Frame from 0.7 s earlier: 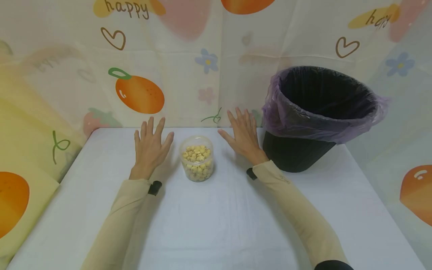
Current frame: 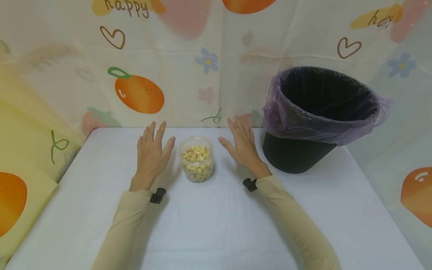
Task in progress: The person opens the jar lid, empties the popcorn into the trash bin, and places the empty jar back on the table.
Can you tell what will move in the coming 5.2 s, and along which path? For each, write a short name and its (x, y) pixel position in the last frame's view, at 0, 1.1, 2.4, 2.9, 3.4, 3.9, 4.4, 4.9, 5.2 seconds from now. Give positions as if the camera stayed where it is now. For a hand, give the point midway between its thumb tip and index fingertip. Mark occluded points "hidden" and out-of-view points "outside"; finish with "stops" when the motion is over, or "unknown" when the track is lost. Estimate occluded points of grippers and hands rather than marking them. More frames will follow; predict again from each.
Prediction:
left hand: (166, 130) (183, 137) (192, 150) stops
right hand: (220, 127) (207, 147) (196, 159) stops

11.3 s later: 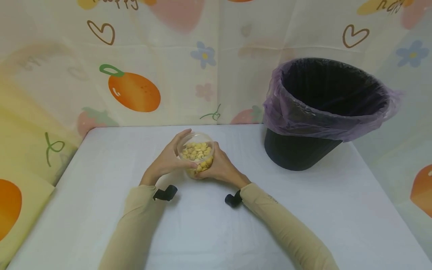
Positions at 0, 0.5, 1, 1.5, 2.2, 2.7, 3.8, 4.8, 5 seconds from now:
clear round jar lid: (196, 147) (196, 147) (196, 147) (197, 147) (196, 145) (196, 145) (194, 145) (174, 148) (172, 152)
left hand: (191, 147) (192, 147) (191, 147) (194, 146) (192, 146) (194, 145) (188, 140) (167, 141) (163, 142)

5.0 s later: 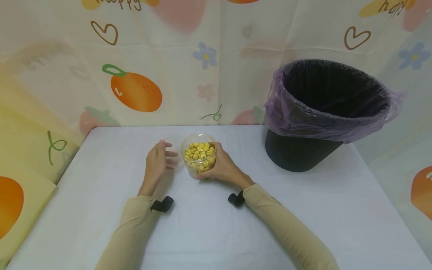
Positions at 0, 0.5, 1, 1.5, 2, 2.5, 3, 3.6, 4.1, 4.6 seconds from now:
clear plastic jar: (200, 157) (200, 157) (200, 158) (203, 156) (215, 142) (228, 130) (240, 134) (251, 152) (277, 155) (296, 158)
clear round jar lid: (173, 151) (172, 157) (173, 159) stops
yellow popcorn: (200, 156) (200, 157) (200, 156) (203, 154) (215, 142) (229, 131) (240, 135) (250, 152) (275, 156) (294, 159)
left hand: (164, 142) (157, 146) (162, 151) (162, 152) (162, 152) (167, 148) (185, 139) (212, 118) (237, 103) (262, 87)
right hand: (200, 158) (200, 159) (200, 158) (203, 156) (214, 144) (227, 133) (239, 138) (249, 154) (272, 159) (288, 162)

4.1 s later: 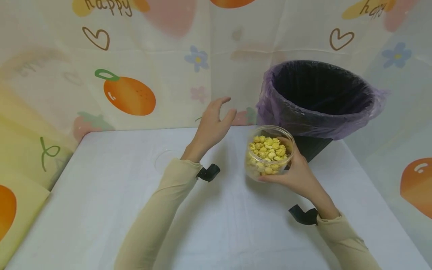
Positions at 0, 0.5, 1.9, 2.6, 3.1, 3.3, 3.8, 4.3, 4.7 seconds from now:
clear plastic jar: (269, 154) (287, 156) (383, 134) hidden hidden hidden (389, 73) (369, 74) hidden
yellow popcorn: (267, 154) (285, 157) (380, 137) hidden hidden hidden (393, 78) (366, 78) hidden
left hand: (228, 104) (252, 88) unknown
right hand: (264, 158) (280, 160) (372, 138) unknown

